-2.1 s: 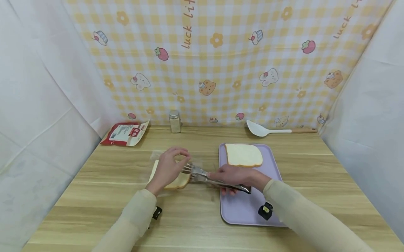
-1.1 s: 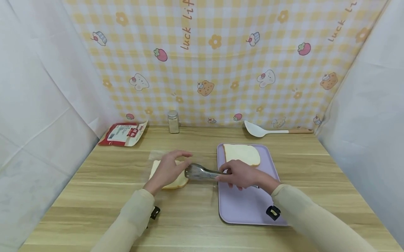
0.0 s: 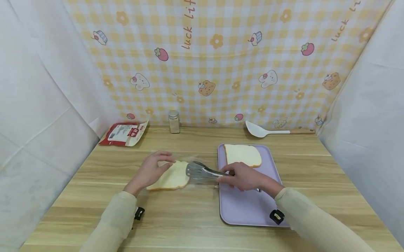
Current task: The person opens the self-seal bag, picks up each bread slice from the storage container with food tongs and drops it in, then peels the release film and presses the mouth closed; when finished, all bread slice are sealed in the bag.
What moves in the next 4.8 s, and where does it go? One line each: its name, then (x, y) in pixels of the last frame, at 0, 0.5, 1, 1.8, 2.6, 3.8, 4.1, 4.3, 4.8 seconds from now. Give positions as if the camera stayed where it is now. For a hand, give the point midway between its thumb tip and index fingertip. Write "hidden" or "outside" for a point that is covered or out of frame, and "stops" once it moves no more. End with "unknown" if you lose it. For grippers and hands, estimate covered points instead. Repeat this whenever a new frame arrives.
metal food tongs: (222, 176) (254, 177) (296, 164) (298, 159) (290, 157) (277, 164) (277, 163) (281, 163) (282, 169)
white bread slice: (243, 155) (243, 155) (243, 155) (243, 155) (241, 156) (239, 158) (240, 157) (242, 156) (241, 166)
right hand: (218, 183) (252, 181) (292, 166) (296, 161) (290, 161) (275, 167) (276, 166) (280, 165) (283, 172)

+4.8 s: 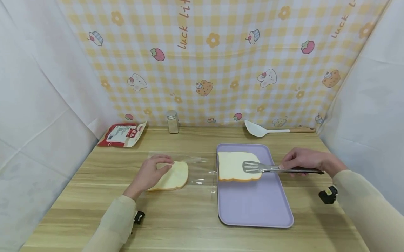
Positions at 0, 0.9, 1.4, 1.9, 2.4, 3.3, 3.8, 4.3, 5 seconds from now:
metal food tongs: (281, 169) (267, 174) (264, 174) (262, 175) (266, 177) (265, 175) (259, 176) (254, 177) (241, 178)
white bread slice: (239, 167) (226, 177) (224, 176) (222, 177) (225, 177) (224, 174) (219, 176) (213, 175) (201, 175)
right hand: (282, 172) (268, 179) (265, 178) (265, 179) (268, 181) (266, 179) (260, 180) (252, 181) (240, 181)

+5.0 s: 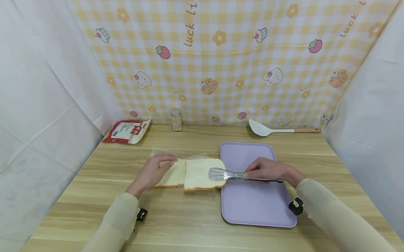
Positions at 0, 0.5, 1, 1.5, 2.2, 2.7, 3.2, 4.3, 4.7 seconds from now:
metal food tongs: (245, 177) (237, 178) (230, 177) (223, 177) (213, 177) (209, 176) (207, 175) (208, 173) (215, 172)
white bread slice: (205, 174) (197, 175) (191, 172) (184, 173) (175, 174) stops
right hand: (244, 180) (236, 181) (229, 181) (221, 182) (213, 181) (208, 180) (204, 179) (209, 177) (215, 177)

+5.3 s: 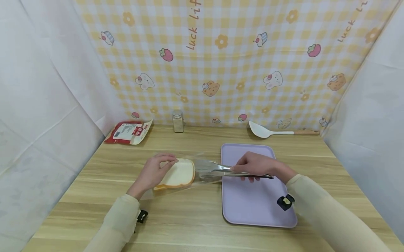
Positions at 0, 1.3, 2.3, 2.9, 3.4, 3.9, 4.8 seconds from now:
metal food tongs: (233, 172) (296, 169) (319, 183) stops
clear self-seal bag: (184, 173) (184, 173) (184, 173) (184, 173) (187, 173) (187, 171) (185, 164)
left hand: (173, 163) (178, 161) (180, 147) (196, 158) (194, 161) (191, 155) (181, 140)
right hand: (233, 175) (294, 170) (317, 184) (315, 185) (317, 182) (318, 173) (214, 190)

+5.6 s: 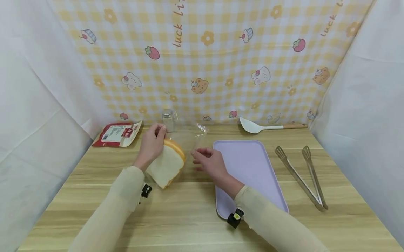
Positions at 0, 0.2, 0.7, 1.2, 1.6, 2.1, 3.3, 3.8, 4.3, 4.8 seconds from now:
white bread slice: (165, 166) (166, 165) (166, 162) (179, 160) (181, 159) (180, 160) (181, 167) (180, 168) (179, 172) (178, 172)
white bread slice: (168, 160) (169, 159) (168, 156) (177, 153) (178, 152) (178, 153) (176, 161) (174, 162) (172, 166) (171, 167)
clear self-seal bag: (175, 155) (175, 153) (175, 148) (180, 148) (180, 147) (179, 148) (180, 156) (179, 157) (178, 159) (176, 161)
left hand: (162, 129) (161, 129) (150, 129) (149, 136) (150, 138) (149, 138) (148, 127) (147, 125) (151, 125) (153, 128)
right hand: (190, 153) (190, 148) (196, 147) (206, 144) (207, 140) (200, 134) (205, 135) (212, 124) (150, 131) (146, 128)

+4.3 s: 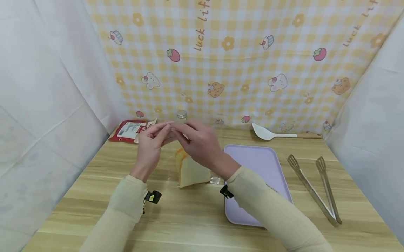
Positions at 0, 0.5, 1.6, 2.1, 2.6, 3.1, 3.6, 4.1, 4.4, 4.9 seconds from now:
left hand: (169, 124) (171, 127) (175, 132) (175, 131) (179, 133) (181, 133) (179, 132) (180, 133) (181, 135) (182, 135)
right hand: (169, 130) (166, 127) (174, 128) (173, 133) (179, 131) (185, 128) (180, 134) stops

